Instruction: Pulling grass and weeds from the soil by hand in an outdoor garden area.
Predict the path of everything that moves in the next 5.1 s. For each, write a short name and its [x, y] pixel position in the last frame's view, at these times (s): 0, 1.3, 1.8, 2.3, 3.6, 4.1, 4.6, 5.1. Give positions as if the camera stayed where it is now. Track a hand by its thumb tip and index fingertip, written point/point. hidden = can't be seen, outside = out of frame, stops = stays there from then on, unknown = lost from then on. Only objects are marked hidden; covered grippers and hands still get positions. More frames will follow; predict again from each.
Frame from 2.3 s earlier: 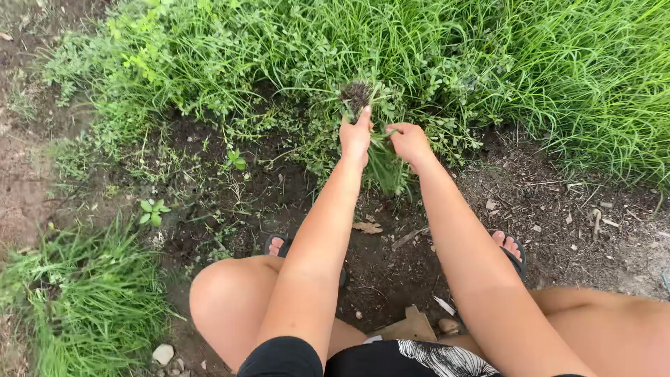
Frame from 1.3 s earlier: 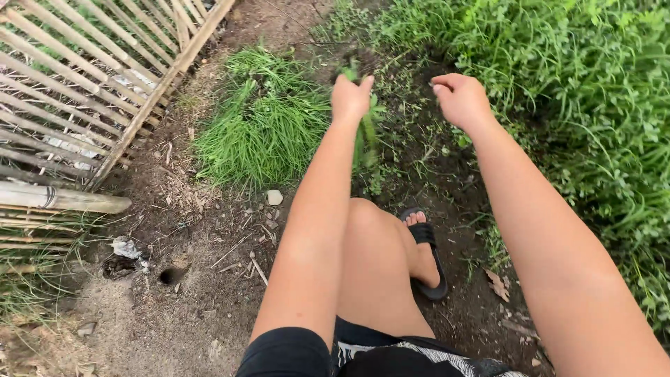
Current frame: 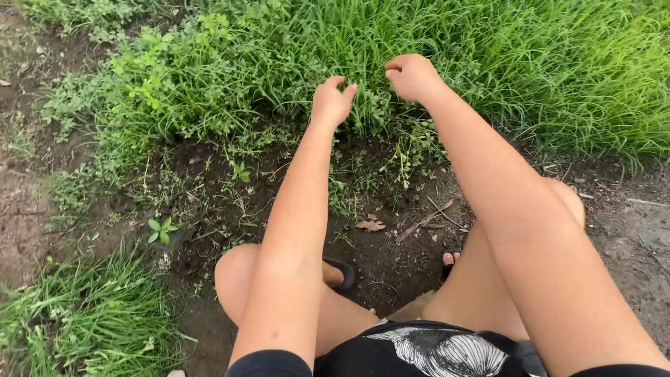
bunch of grass with soil-covered roots: hidden hidden hidden hidden [381, 134] [380, 134] [389, 101] [367, 127]
left hand: [354, 85]/[341, 78] [351, 120]/[349, 121] [363, 164]/[362, 157] [360, 135]/[356, 130] [355, 146]/[351, 137] [356, 148]/[354, 137] [360, 133]/[357, 129] [341, 128]/[348, 130]
right hand: [388, 73]/[387, 68] [361, 63]/[357, 63] [361, 140]/[355, 144] [402, 129]/[399, 127] [374, 146]/[382, 145] [383, 145]/[382, 145] [398, 108]/[403, 111] [362, 140]/[359, 138]

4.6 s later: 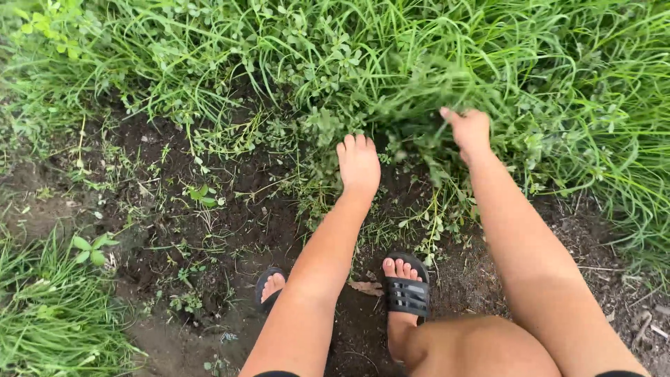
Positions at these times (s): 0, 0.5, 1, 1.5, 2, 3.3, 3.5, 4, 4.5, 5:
bunch of grass with soil-covered roots: [429, 96] [381, 144] [321, 172] [325, 164] [345, 168] [282, 173] [286, 172] [297, 168] [340, 122] [334, 112]
left hand: [369, 152]/[366, 142] [340, 144]/[351, 145] [300, 145]/[298, 138] [315, 139]/[317, 133] [340, 137]/[339, 142] [273, 138]/[273, 138] [275, 135]/[276, 136] [306, 125]/[300, 127] [344, 67]/[344, 73] [342, 68]/[343, 64]
right hand: [440, 113]/[445, 117] [369, 162]/[367, 155] [371, 146]/[374, 143] [379, 147]/[384, 146] [353, 147]/[338, 137] [344, 128]/[346, 124] [346, 133]/[349, 133] [361, 130]/[362, 127] [371, 77]/[372, 82] [385, 71]/[376, 66]

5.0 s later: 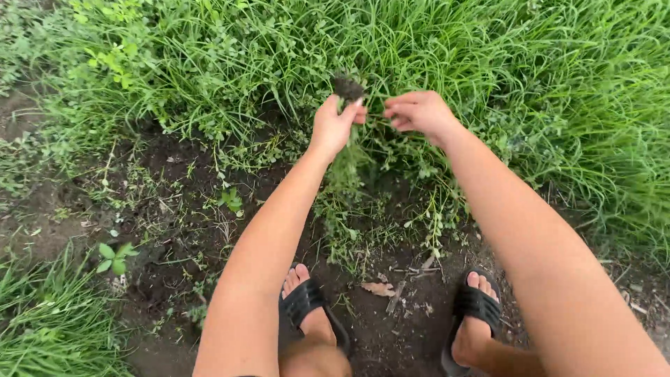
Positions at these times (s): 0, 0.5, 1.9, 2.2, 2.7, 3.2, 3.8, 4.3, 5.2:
bunch of grass with soil-covered roots: [349, 141] [336, 171] [342, 169] [384, 156] [332, 157] [324, 159] [332, 163] [356, 156] [321, 164]
left hand: [357, 104]/[356, 102] [336, 136]/[329, 130] [352, 129]/[354, 135] [384, 129]/[388, 127] [331, 123]/[332, 119] [323, 124]/[324, 122] [332, 131]/[333, 126] [354, 122]/[354, 118] [317, 132]/[318, 130]
right hand: [392, 106]/[384, 103] [385, 185]/[385, 177] [409, 144]/[414, 147] [395, 119]/[386, 121] [405, 153]/[405, 153] [396, 153]/[400, 149] [410, 146]/[412, 147] [356, 120]/[355, 108] [318, 173]/[311, 152]

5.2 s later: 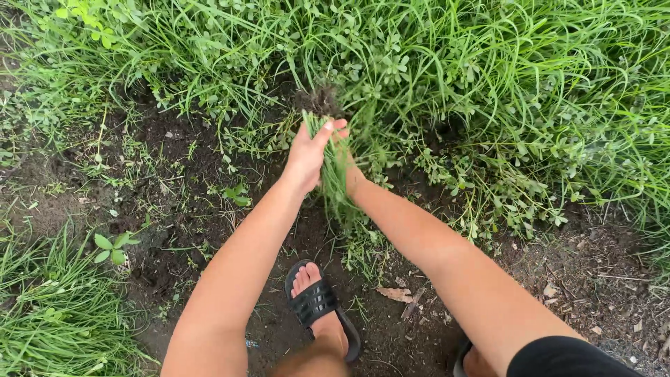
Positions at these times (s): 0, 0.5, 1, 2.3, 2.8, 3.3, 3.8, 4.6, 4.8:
bunch of grass with soil-covered roots: [333, 157] [358, 180] [338, 184] [325, 176] [350, 175] [327, 185] [306, 194] [309, 181] [318, 176]
left hand: [330, 121]/[331, 117] [351, 148]/[347, 141] [326, 148]/[325, 143] [315, 139]/[318, 134] [352, 136]/[357, 140] [318, 147]/[320, 154] [300, 157]/[299, 165] [312, 151]/[313, 156] [320, 144]/[322, 142]
right hand: [334, 155]/[327, 132] [381, 174]/[392, 140] [416, 136]/[414, 132] [421, 128]/[425, 126] [471, 100]/[465, 101] [384, 131]/[362, 122] [387, 148]/[379, 138] [415, 149]/[415, 144] [496, 156]/[501, 153]

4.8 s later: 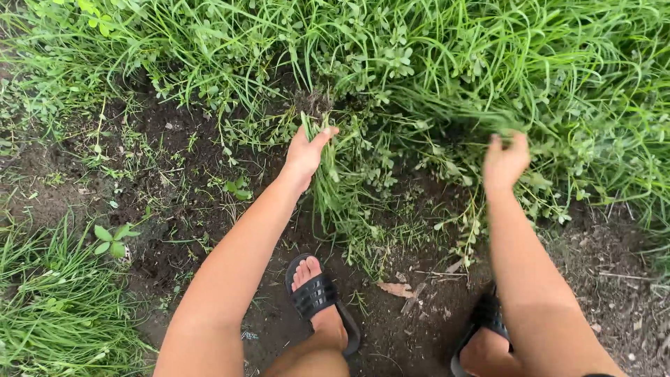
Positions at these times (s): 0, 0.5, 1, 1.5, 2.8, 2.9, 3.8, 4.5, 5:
bunch of grass with soil-covered roots: [326, 162] [380, 184] [342, 181] [340, 179] [336, 178] [338, 178] [342, 175] [340, 172] [346, 167]
left hand: [327, 130]/[328, 129] [386, 153]/[388, 151] [347, 160]/[347, 152] [346, 159]/[348, 148] [337, 156]/[341, 147] [341, 154]/[341, 149] [343, 133]/[340, 137] [342, 130]/[339, 134] [350, 131]/[348, 136]
right hand: [497, 138]/[502, 134] [404, 164]/[398, 154] [402, 142]/[401, 142] [396, 146]/[399, 142] [425, 169]/[424, 167] [423, 164]/[421, 165] [419, 130]/[420, 125] [431, 121]/[443, 124] [438, 108]/[441, 105]

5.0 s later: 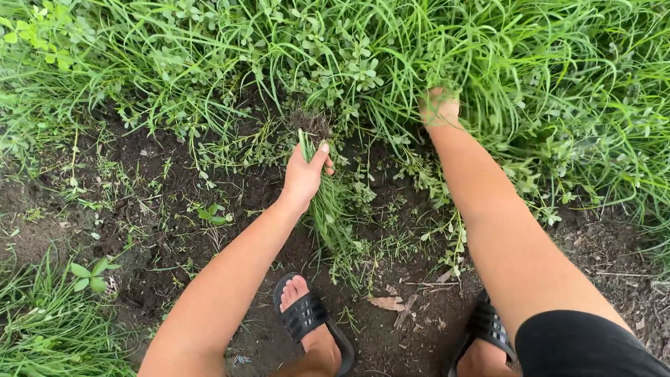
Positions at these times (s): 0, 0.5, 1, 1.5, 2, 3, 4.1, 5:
bunch of grass with soil-covered roots: [323, 183] [320, 182] [321, 185] [322, 184] [347, 186] [301, 183] [290, 193] [307, 191]
left hand: [325, 146]/[324, 151] [321, 145]/[321, 149] [324, 148]/[323, 153] [324, 146]/[323, 151] [357, 154]/[352, 155] [264, 146]/[279, 148] [251, 155]/[273, 158] [273, 151]/[291, 155]
right hand: [425, 106]/[428, 103] [436, 112]/[441, 104] [447, 112]/[452, 102] [450, 125]/[456, 118] [445, 147]/[452, 151] [401, 125]/[401, 116] [374, 117]/[379, 110] [381, 155]/[380, 148]

